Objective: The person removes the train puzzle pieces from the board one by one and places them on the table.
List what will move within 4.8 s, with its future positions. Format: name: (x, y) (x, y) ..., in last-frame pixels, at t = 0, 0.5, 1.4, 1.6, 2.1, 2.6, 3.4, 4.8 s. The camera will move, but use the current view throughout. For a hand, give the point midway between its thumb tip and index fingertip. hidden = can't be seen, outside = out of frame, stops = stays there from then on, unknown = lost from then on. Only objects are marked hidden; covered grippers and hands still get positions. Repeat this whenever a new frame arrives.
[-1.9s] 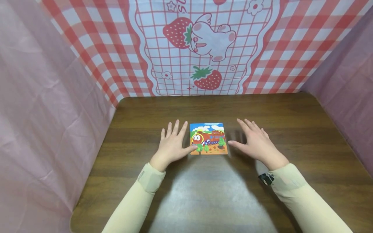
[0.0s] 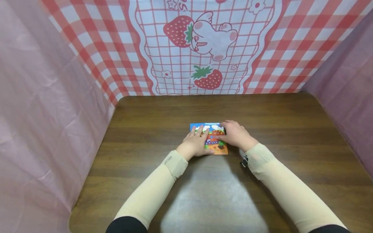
puzzle piece with cloud and red train wagon: (218, 130) (218, 130) (217, 129) (217, 129) (217, 129) (217, 128) (223, 125) (259, 127)
right hand: (222, 131) (221, 129) (222, 127) (222, 127) (222, 125) (223, 125) (230, 121) (265, 124)

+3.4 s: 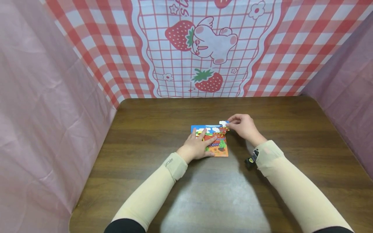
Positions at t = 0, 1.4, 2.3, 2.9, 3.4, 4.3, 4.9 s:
puzzle piece with cloud and red train wagon: (224, 127) (259, 129) (265, 134) stops
right hand: (230, 123) (265, 126) (271, 131) (270, 132) (270, 132) (259, 126) (242, 128)

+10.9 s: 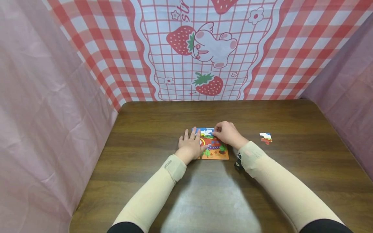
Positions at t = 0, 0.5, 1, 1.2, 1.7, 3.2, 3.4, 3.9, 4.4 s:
puzzle piece with cloud, sky and green tabs: (208, 133) (208, 133) (208, 133) (208, 133) (211, 133) (248, 133) stops
right hand: (216, 133) (216, 133) (216, 133) (217, 133) (220, 132) (255, 132) (255, 133) (254, 136) (254, 136)

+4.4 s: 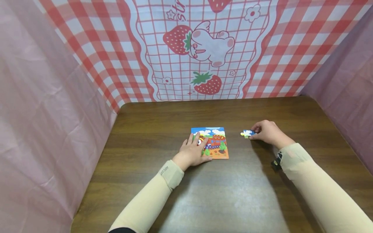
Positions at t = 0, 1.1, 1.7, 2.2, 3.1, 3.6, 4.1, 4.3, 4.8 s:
right hand: (253, 134) (251, 132) (235, 130) (221, 133) (205, 136) stops

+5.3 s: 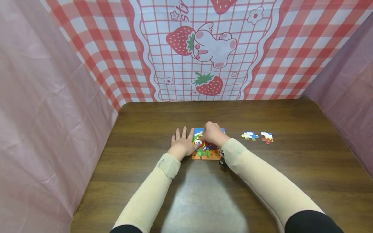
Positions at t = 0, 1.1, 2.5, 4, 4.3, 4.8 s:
corner puzzle piece with blue sky and cloud: (199, 134) (199, 133) (215, 128) (233, 135) stops
right hand: (205, 138) (204, 131) (220, 125) (238, 131) stops

